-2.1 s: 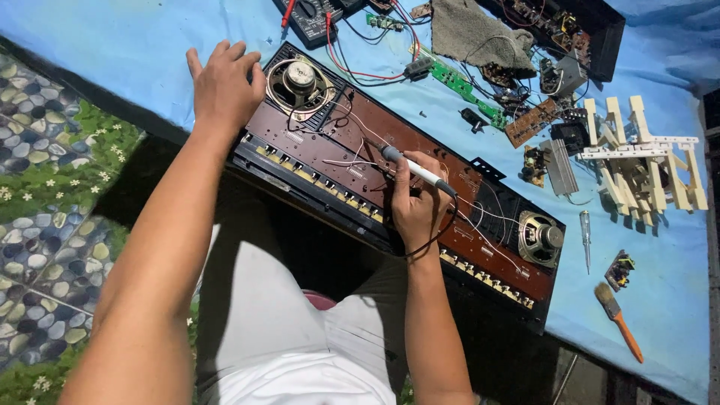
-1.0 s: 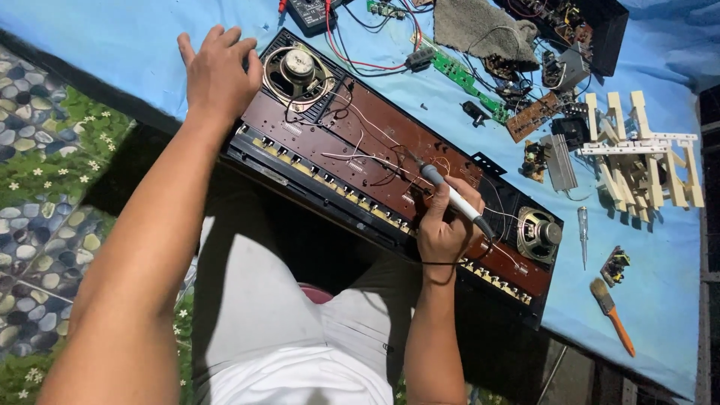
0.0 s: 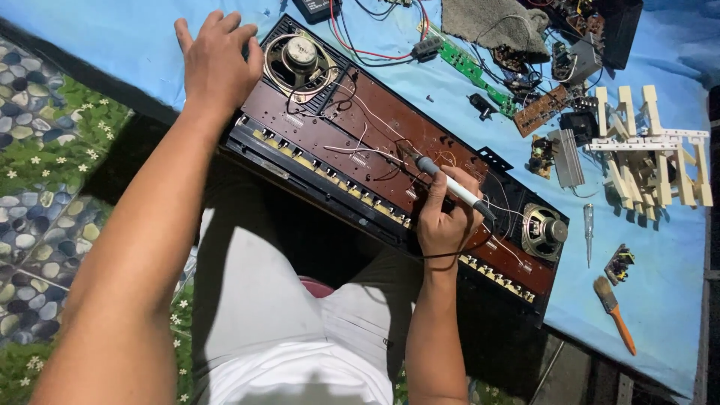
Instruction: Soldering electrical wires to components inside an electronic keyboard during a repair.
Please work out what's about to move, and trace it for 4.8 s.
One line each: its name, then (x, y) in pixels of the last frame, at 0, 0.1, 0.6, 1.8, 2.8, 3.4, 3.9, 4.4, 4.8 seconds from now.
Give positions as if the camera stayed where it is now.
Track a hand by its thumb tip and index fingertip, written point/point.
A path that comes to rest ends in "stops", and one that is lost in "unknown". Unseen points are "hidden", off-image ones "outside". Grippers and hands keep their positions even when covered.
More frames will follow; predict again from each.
left hand: (253, 41)/(251, 31) (252, 41)/(251, 31) (251, 39)/(250, 29) (241, 36)/(248, 31) (240, 36)/(246, 30) (240, 37)/(246, 31) (239, 37)/(244, 28) (235, 34)/(241, 25) (231, 31)/(235, 22)
right hand: (439, 174)/(443, 168) (438, 174)/(443, 168) (440, 173)/(442, 167) (436, 171)/(441, 164) (431, 174)/(434, 171) (432, 175)/(437, 167) (434, 174)/(438, 167) (430, 174)/(436, 167) (424, 173)/(432, 165)

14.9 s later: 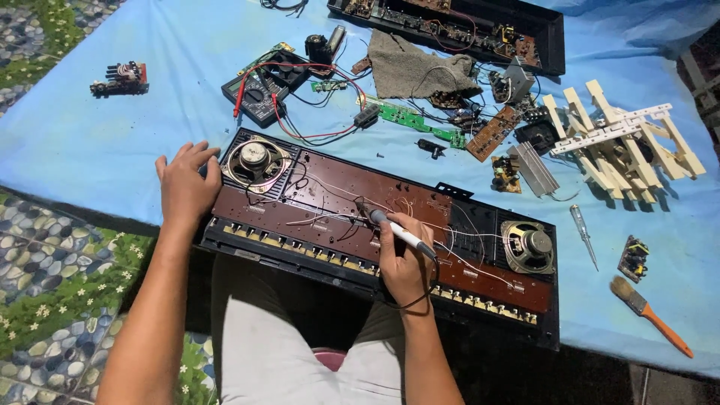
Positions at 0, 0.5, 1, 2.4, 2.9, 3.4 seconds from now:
white and grey soldering iron: (393, 227) (394, 227) (393, 228) (396, 276) stops
right hand: (381, 224)/(387, 219) (381, 223)/(387, 219) (381, 224)/(386, 221) (387, 271)/(386, 262) stops

